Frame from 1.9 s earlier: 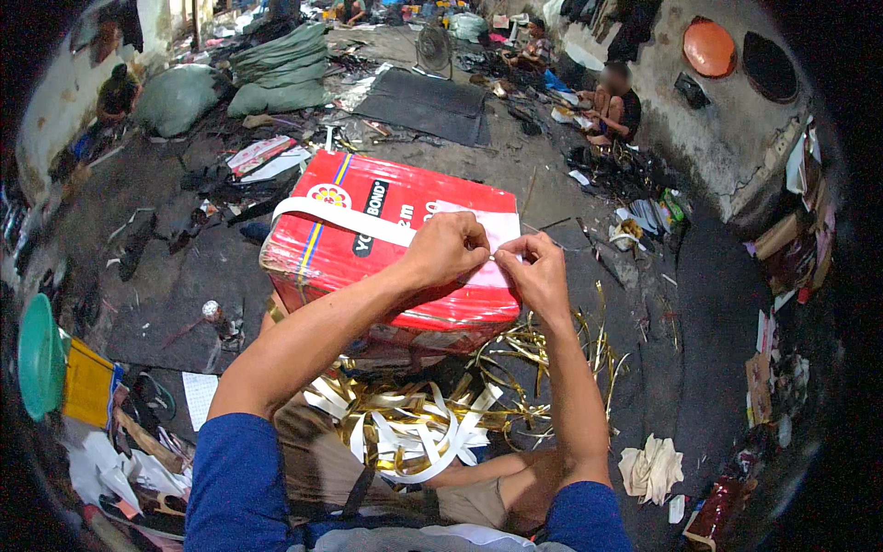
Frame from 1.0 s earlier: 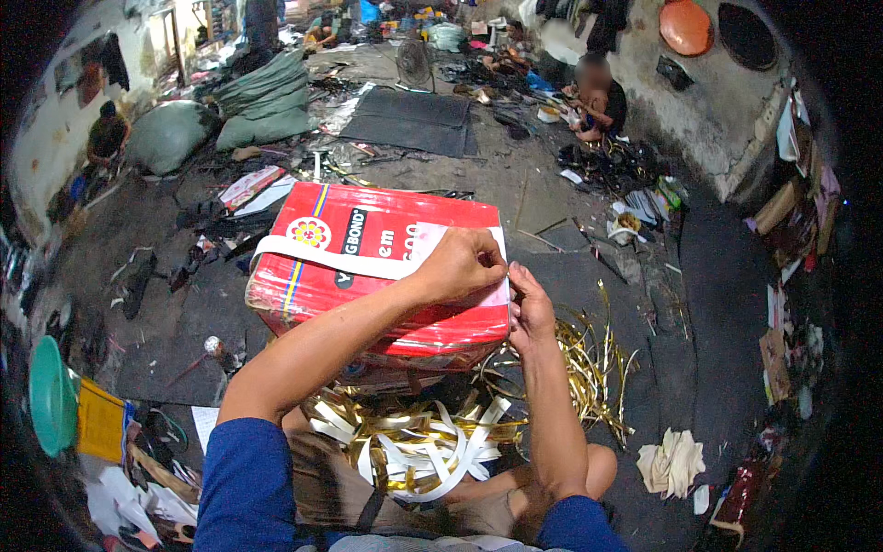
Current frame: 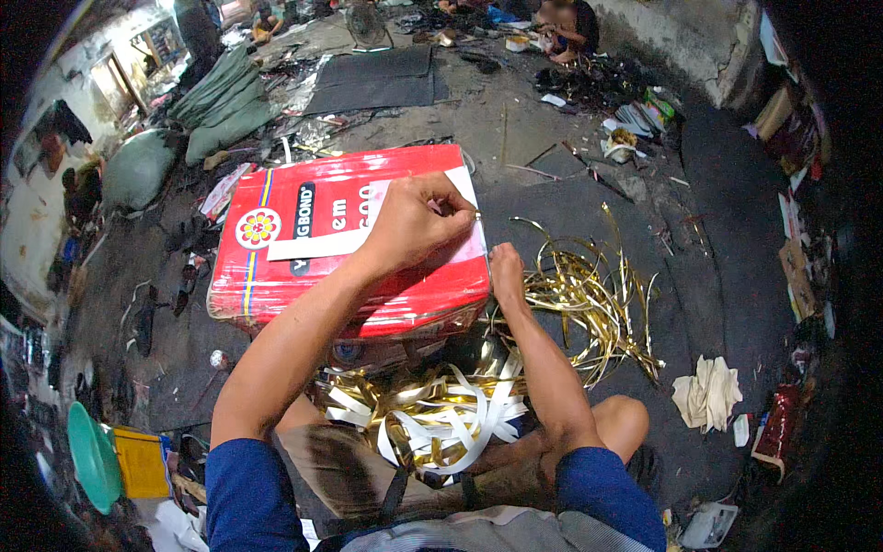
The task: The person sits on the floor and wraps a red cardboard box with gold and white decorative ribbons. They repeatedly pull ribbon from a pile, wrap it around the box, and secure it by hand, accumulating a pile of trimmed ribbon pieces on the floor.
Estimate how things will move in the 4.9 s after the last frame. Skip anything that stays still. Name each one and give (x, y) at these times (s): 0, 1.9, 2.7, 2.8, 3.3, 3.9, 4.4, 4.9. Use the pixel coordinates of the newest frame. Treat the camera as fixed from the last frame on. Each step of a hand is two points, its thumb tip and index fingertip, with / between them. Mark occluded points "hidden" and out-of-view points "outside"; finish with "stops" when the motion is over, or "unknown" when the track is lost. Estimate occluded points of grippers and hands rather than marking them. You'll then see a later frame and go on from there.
gold and white ribbon strip: (362, 241) (517, 316) hidden hidden hidden hidden hidden hidden
gold and white ribbon strip: hidden hidden (303, 369) (322, 384) (344, 396) (294, 244) (289, 245) (293, 237)
left hand: (463, 214)/(458, 215) (471, 242)/(486, 215) (301, 377)/(302, 357) (321, 384)/(322, 373) (296, 412)/(280, 383) (429, 235)/(425, 198) (446, 238)/(442, 229) (448, 227)/(440, 220)
right hand: (496, 248)/(493, 256) (530, 329)/(537, 330) (616, 228)/(624, 230) (577, 276)/(591, 271) (423, 392)/(428, 378) (449, 227)/(453, 212) (460, 237)/(463, 227) (467, 222)/(471, 215)

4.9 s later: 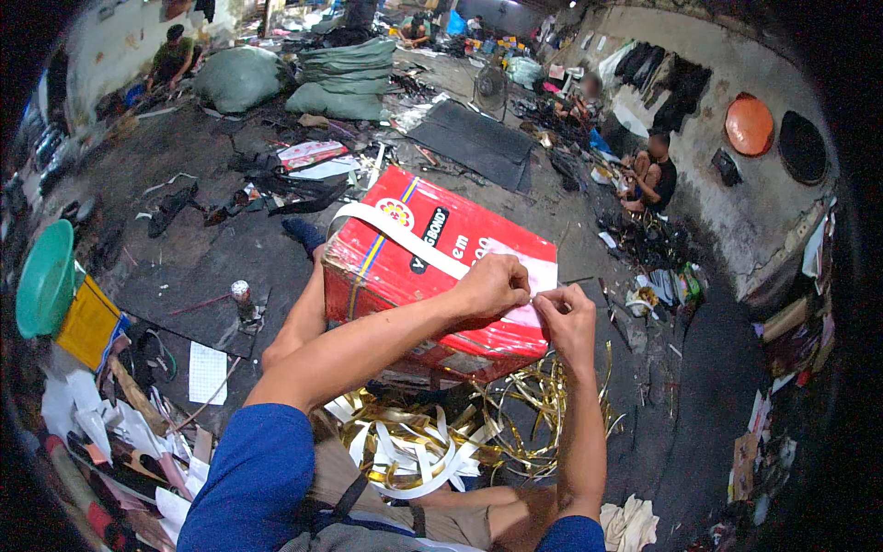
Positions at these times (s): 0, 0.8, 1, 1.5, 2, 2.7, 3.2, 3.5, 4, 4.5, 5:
gold and white ribbon strip: (404, 236) (414, 257) (422, 258) (428, 266) (421, 274) (499, 358) (501, 370) (479, 406) hidden hidden hidden
gold and white ribbon strip: hidden hidden hidden hidden hidden hidden hidden hidden (445, 426) (424, 447) (367, 295)
left hand: (525, 298)/(521, 291) (540, 302)/(536, 300) (544, 304)/(540, 301) (536, 303)/(531, 301) (537, 299)/(531, 299) (529, 303)/(539, 303) (528, 304)/(544, 302) (526, 309)/(553, 304) (446, 427)/(453, 414) (437, 458)/(424, 446) (241, 194)/(248, 208)
right hand: (539, 302)/(543, 299) (552, 301)/(549, 316) (559, 306)/(551, 320) (555, 276)/(548, 289) (500, 350)/(496, 356) (480, 396)/(481, 397) (492, 403)/(499, 404) (499, 410)/(506, 412) (610, 409)/(604, 410) (422, 467)/(436, 414) (472, 398)/(487, 385)

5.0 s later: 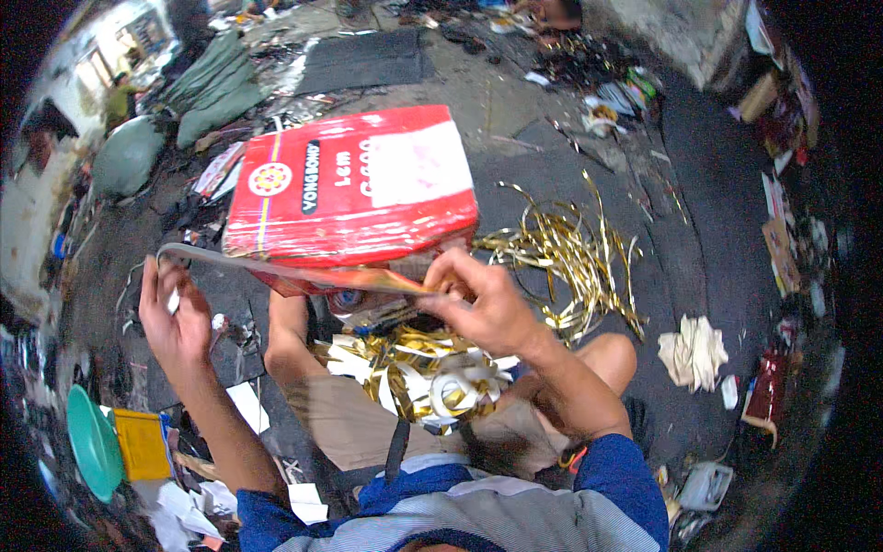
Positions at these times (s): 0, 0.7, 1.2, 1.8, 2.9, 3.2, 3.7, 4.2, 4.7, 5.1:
gold and white ribbon strip: (269, 268) (293, 204) (294, 200) (297, 200) (315, 205) (321, 197) (326, 202) (342, 203) (472, 248) (478, 252)
left hand: (144, 262)/(153, 268) (429, 176)/(425, 161) (434, 182)/(428, 173) (432, 176)/(425, 172) (458, 168)/(453, 167) (464, 165)/(459, 166) (449, 166)/(446, 167) (453, 171)/(450, 171) (447, 170)/(445, 171) (441, 180)/(458, 172)
right hand: (424, 304)/(434, 283) (440, 171)/(450, 161) (453, 177)/(451, 166) (447, 169)/(451, 162) (475, 159)/(479, 174) (488, 125)/(481, 159) (463, 168)/(463, 172) (472, 233)/(471, 240) (484, 281)/(489, 282) (493, 284)/(500, 284)

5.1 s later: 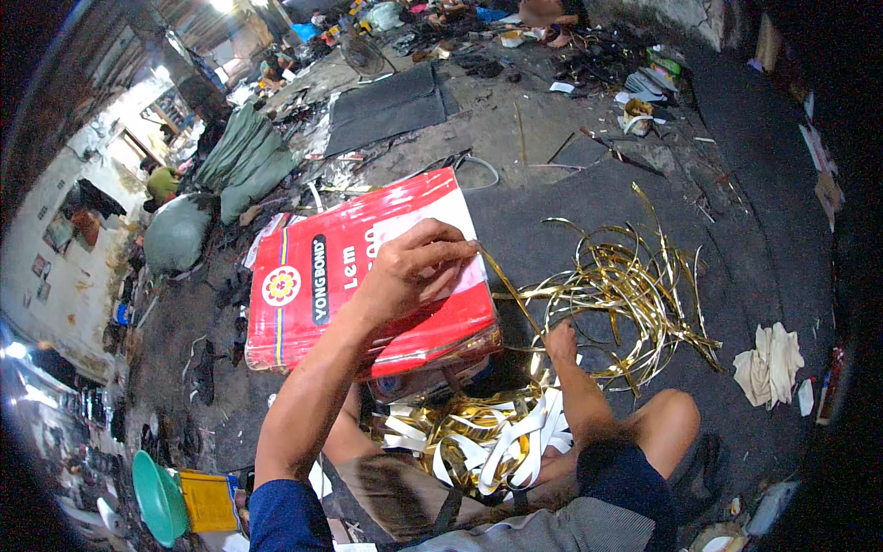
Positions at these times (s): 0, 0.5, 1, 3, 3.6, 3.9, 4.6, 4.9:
gold and white ribbon strip: (527, 312) (548, 326) (564, 378) (675, 218) hidden hidden hidden hidden
gold and white ribbon strip: hidden hidden hidden (500, 424) (375, 413) (309, 343) (477, 432) (354, 362)
left hand: (457, 264)/(473, 252) (438, 282)/(450, 265) (575, 398)/(559, 344) (518, 451)/(513, 431) (309, 429)/(305, 427) (243, 374)/(239, 379) (313, 461)/(302, 359) (337, 391)/(342, 387)
right hand: (554, 331)/(563, 329) (578, 334)/(585, 330) (576, 273)/(574, 265) (722, 129)/(740, 137) (485, 390)/(493, 375) (452, 274)/(465, 265) (501, 418)/(505, 391) (439, 284)/(434, 255)

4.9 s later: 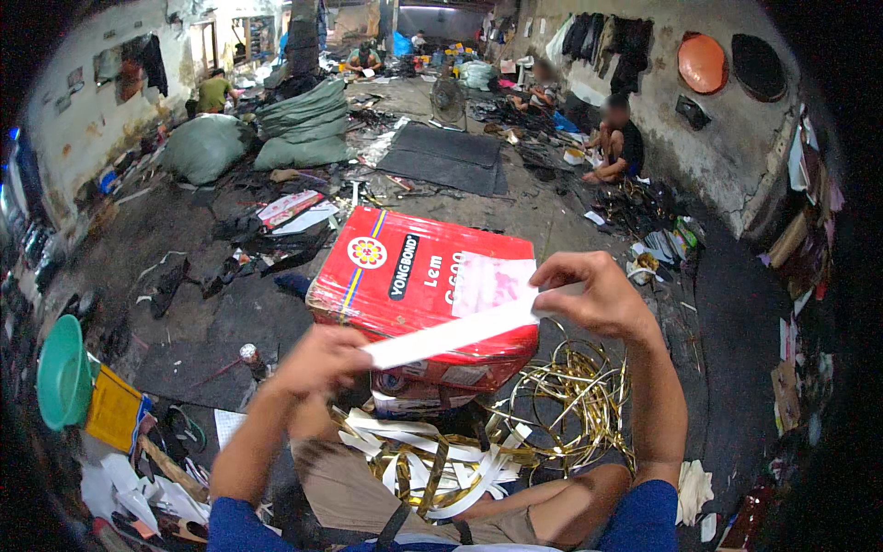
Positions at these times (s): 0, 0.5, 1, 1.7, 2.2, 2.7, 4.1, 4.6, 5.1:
gold and white ribbon strip: (421, 344) (431, 287) (446, 300) (393, 270) (373, 268) (383, 266) (383, 265) (393, 279) (407, 280)
left hand: (374, 364)/(375, 363) (425, 263)/(435, 235) (437, 307)/(431, 303) (316, 296)/(319, 297) (441, 269)/(445, 232) (512, 297)/(508, 290) (509, 295)/(507, 291) (528, 302)/(523, 300) (535, 297)/(532, 294)
right hand: (533, 311)/(533, 293) (497, 301)/(507, 279) (504, 299)/(510, 282) (540, 258)/(544, 242) (504, 294)/(508, 281) (523, 300)/(528, 291) (524, 295)/(535, 287) (543, 294)/(546, 308) (565, 268)/(548, 291)

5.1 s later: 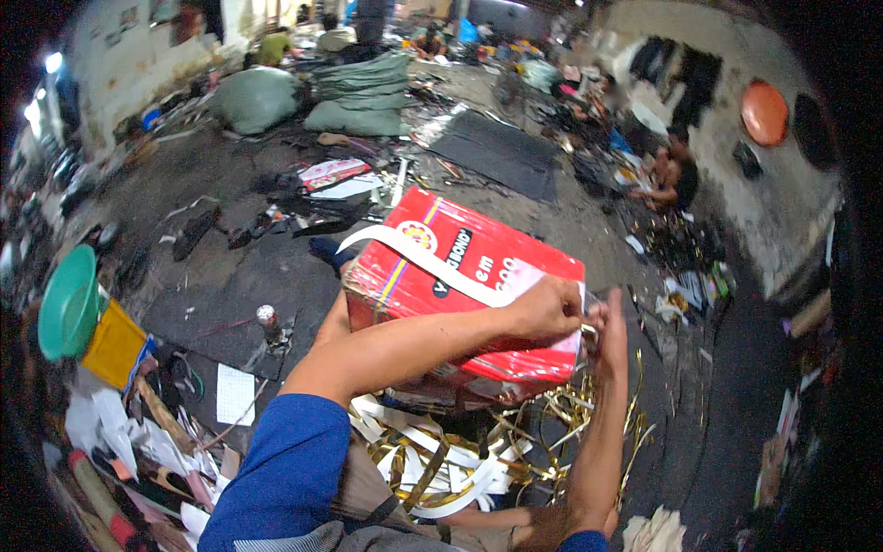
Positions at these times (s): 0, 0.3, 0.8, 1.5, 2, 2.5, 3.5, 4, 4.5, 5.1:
gold and white ribbon strip: (447, 275) (446, 282) (453, 293) (520, 382) (536, 379) (536, 382) hidden hidden hidden hidden
gold and white ribbon strip: hidden hidden hidden hidden hidden hidden (424, 448) (436, 434) (436, 290) (425, 278)
left hand: (573, 318)/(571, 315) (566, 318)/(562, 317) (559, 315)/(555, 315) (551, 317)/(554, 317) (555, 329)/(569, 326) (552, 326)/(567, 323) (420, 448)/(437, 442) (394, 425)/(399, 408) (464, 264)/(473, 229) (542, 324)/(539, 316)
right hand: (609, 295)/(587, 315) (579, 294)/(575, 304) (540, 342)/(532, 349) (506, 404)/(505, 406) (515, 406)/(518, 410) (511, 412)/(514, 418) (600, 419)/(609, 411) (514, 460)/(524, 455) (544, 321)/(554, 304) (556, 331)/(560, 323)

